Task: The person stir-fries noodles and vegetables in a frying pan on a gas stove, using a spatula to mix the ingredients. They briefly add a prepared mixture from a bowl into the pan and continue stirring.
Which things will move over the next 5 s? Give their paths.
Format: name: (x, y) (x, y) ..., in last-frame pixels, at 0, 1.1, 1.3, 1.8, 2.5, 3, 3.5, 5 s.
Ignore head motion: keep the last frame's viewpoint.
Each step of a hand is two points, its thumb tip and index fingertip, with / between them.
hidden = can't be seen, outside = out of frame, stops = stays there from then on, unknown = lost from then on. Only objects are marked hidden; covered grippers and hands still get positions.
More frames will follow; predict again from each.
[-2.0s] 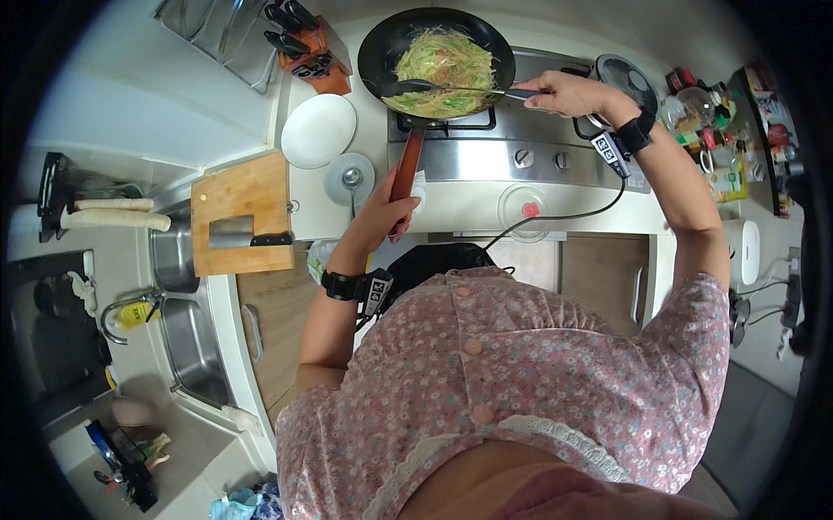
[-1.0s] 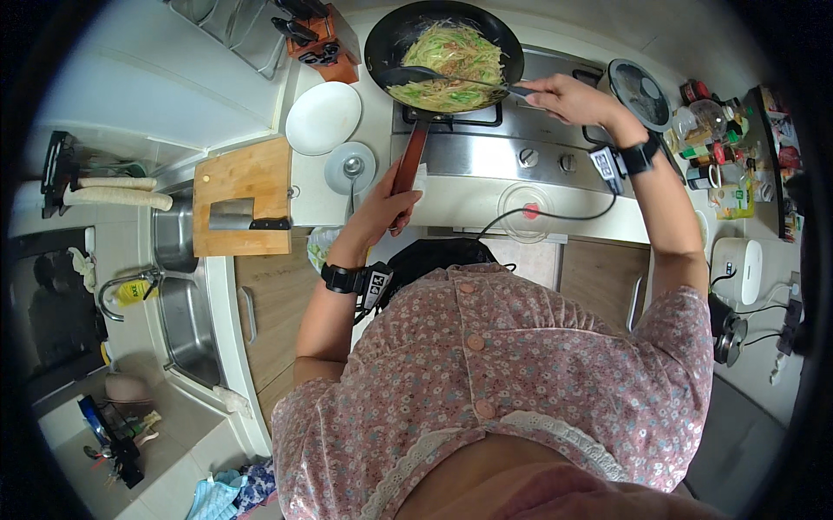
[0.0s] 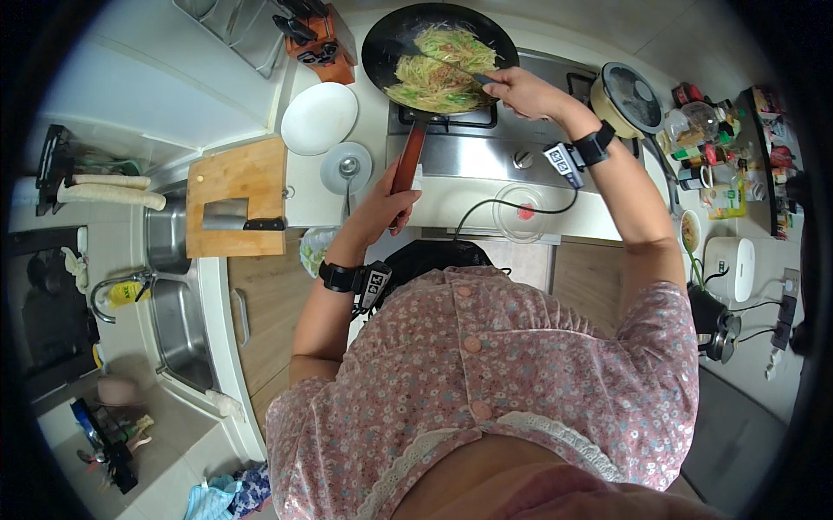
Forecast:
black spatula with metal shaft: (442, 62) (450, 79) (495, 80) (498, 83) (462, 75) (467, 59) (477, 29) (525, 86)
left hand: (420, 193)/(409, 158) (413, 195)/(406, 154) (410, 196)/(402, 155) (409, 197)/(398, 155) (405, 194)/(397, 153) (393, 190)/(387, 150) (394, 193)/(387, 153) (404, 185)/(387, 150)
right hand: (489, 92)/(484, 87) (494, 97)/(497, 88) (563, 96)/(550, 78) (541, 85)/(530, 74) (513, 87)/(509, 74) (539, 58)/(505, 46) (544, 29)/(507, 20) (576, 94)/(558, 74)

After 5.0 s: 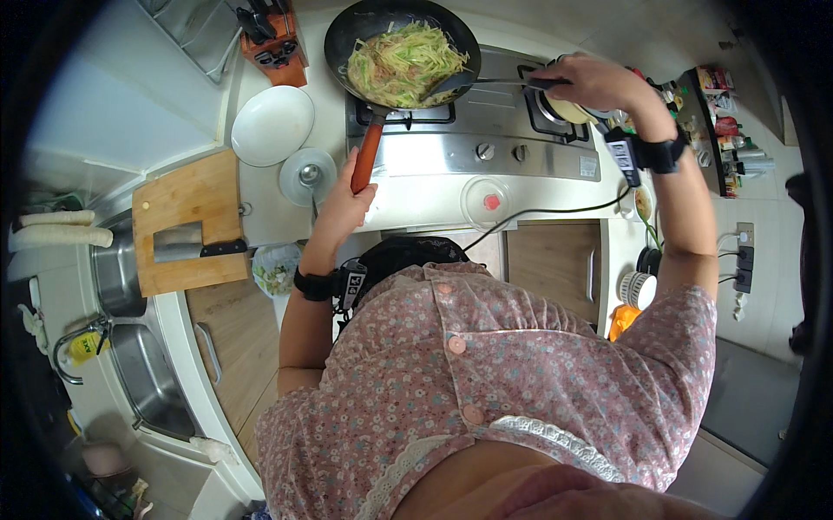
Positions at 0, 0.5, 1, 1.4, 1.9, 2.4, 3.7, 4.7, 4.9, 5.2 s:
black spatula with metal shaft: (497, 82) (504, 61) (491, 64) (471, 56) (509, 80) (461, 82) (440, 86) (415, 57) (440, 96) (405, 52)
left hand: (376, 187)/(352, 153) (376, 189)/(353, 153) (383, 194)/(360, 154) (393, 191)/(382, 167) (408, 188)/(401, 178) stops
right hand: (548, 89)/(529, 70) (570, 69)/(553, 53) (538, 67)/(522, 54) (519, 73)/(505, 55) (571, 93)/(550, 72) (512, 88)/(499, 74) (502, 97)/(484, 84) (456, 76)/(452, 82) (497, 112)/(481, 99) (429, 80)/(423, 83)

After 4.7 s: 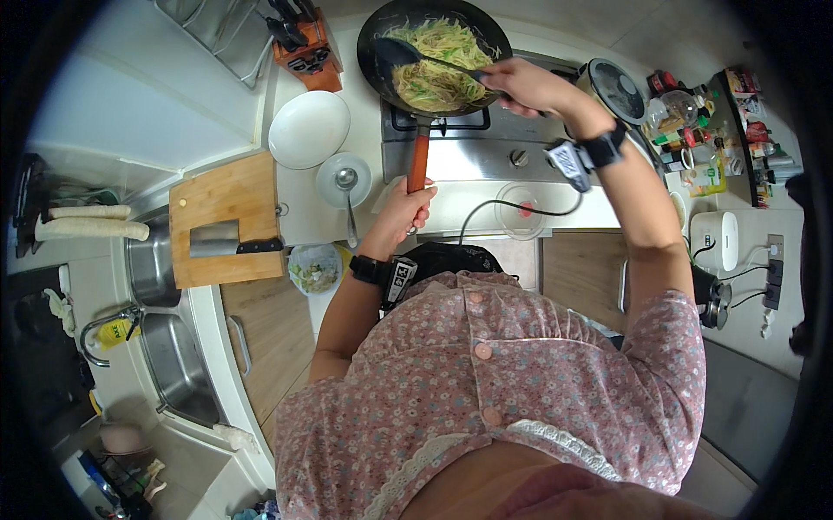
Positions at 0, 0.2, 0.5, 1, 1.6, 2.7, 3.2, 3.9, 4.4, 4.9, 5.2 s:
black spatula with metal shaft: (445, 64) (472, 103) (434, 59) (403, 67) (444, 51) (520, 82) (508, 97) (533, 75) (525, 79) (531, 92) (505, 77)
left hand: (436, 188)/(431, 184) (436, 188)/(431, 184) (438, 188)/(432, 184) (443, 186)/(437, 184) (431, 185)/(427, 184) (407, 171)/(397, 169) (411, 165)/(399, 168) (410, 163)/(398, 165) (414, 159)/(399, 162) (412, 158)/(400, 161) (414, 152)/(400, 154)
right hand: (486, 83)/(483, 89) (527, 119)/(512, 106) (460, 87)/(455, 90) (411, 84)/(408, 93) (445, 55)/(442, 62) (549, 115)/(545, 95) (535, 128)/(527, 110) (574, 102)/(568, 84) (566, 109)/(558, 95) (589, 110)/(567, 89) (550, 91)/(534, 73)

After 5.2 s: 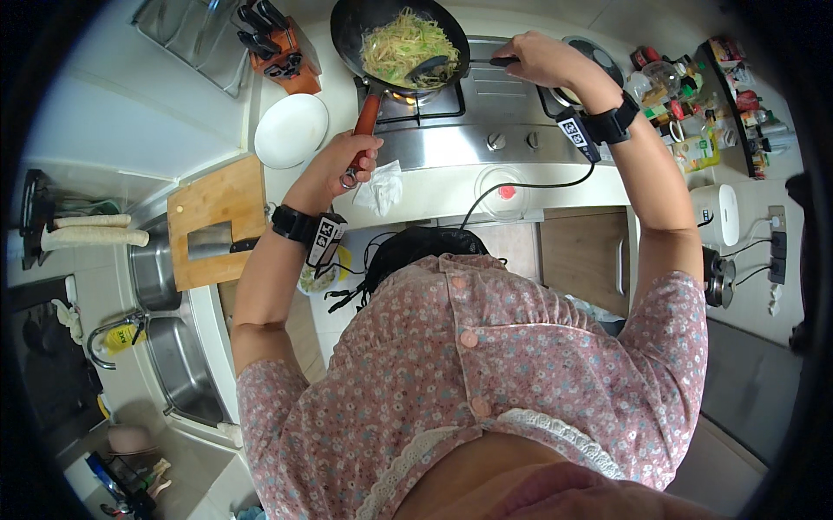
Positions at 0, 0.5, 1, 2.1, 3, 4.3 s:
black frying pan with wooden handle: (400, 42) (409, 52) (408, 63) (403, 45) (393, 57) (385, 63)
black spatula with metal shaft: (471, 61) (464, 99) (475, 96) (504, 71) (506, 63) (489, 34)
left hand: (381, 140)/(368, 144) (389, 136)/(378, 142) (392, 136)/(383, 140) (396, 139)/(383, 146) (392, 166)/(384, 173) (408, 171)/(402, 174)
right hand: (513, 68)/(496, 53) (479, 134)/(477, 109) (494, 139)/(496, 141) (549, 78)/(548, 67) (552, 65)/(541, 51) (532, 36)/(530, 36)

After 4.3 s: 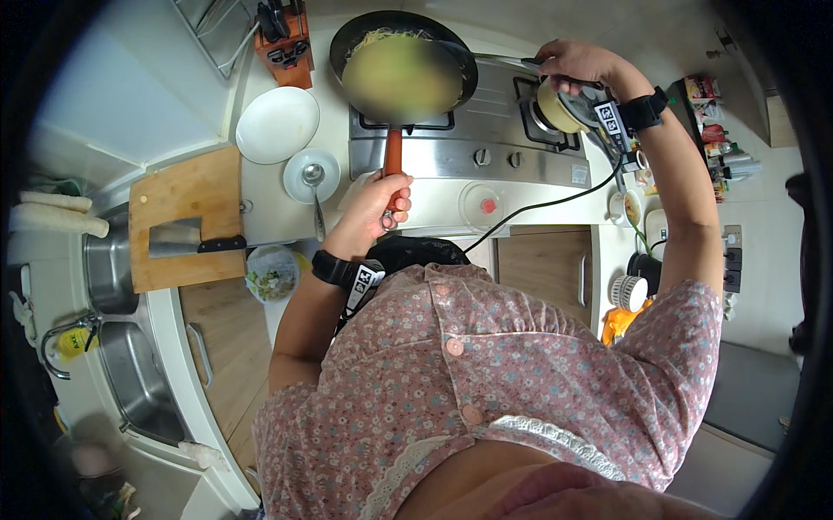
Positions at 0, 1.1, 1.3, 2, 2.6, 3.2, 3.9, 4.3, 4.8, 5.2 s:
black spatula with metal shaft: (497, 57) (483, 48) (467, 44) (465, 33) (507, 49) (494, 85) (510, 65) (489, 65) (492, 90) (448, 81)
left hand: (410, 179)/(402, 181) (441, 176)/(434, 179) (436, 174)/(430, 178) (427, 178)/(420, 181) (431, 177)/(423, 179) (431, 178)/(426, 179) (419, 179)/(411, 179) stops
right hand: (543, 67)/(538, 66) (498, 28)/(510, 25) (495, 32)/(495, 31) (501, 27)/(490, 25) (564, 56)/(538, 46) (557, 94)/(525, 80) (558, 45)/(544, 40) (520, 53)/(517, 52) (547, 89)/(535, 85) (496, 95)/(481, 83)

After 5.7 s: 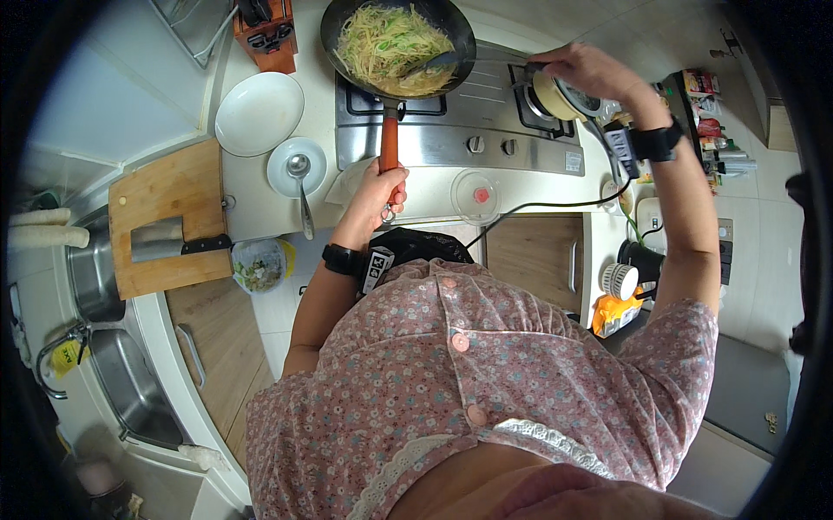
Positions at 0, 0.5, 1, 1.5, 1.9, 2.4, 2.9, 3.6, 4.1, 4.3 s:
black spatula with metal shaft: (484, 61) (492, 54) (461, 58) (481, 63) (483, 73) (465, 51) (482, 70) (485, 72) (498, 37) (510, 28)
right hand: (548, 68)/(533, 57) (534, 50)/(527, 46) (503, 60)/(487, 51) (522, 71)/(510, 63) (535, 70)/(521, 65) (504, 59)/(494, 52) (535, 76)/(522, 69) (526, 86)/(516, 78) (551, 51)/(563, 61) (552, 26)/(552, 31)

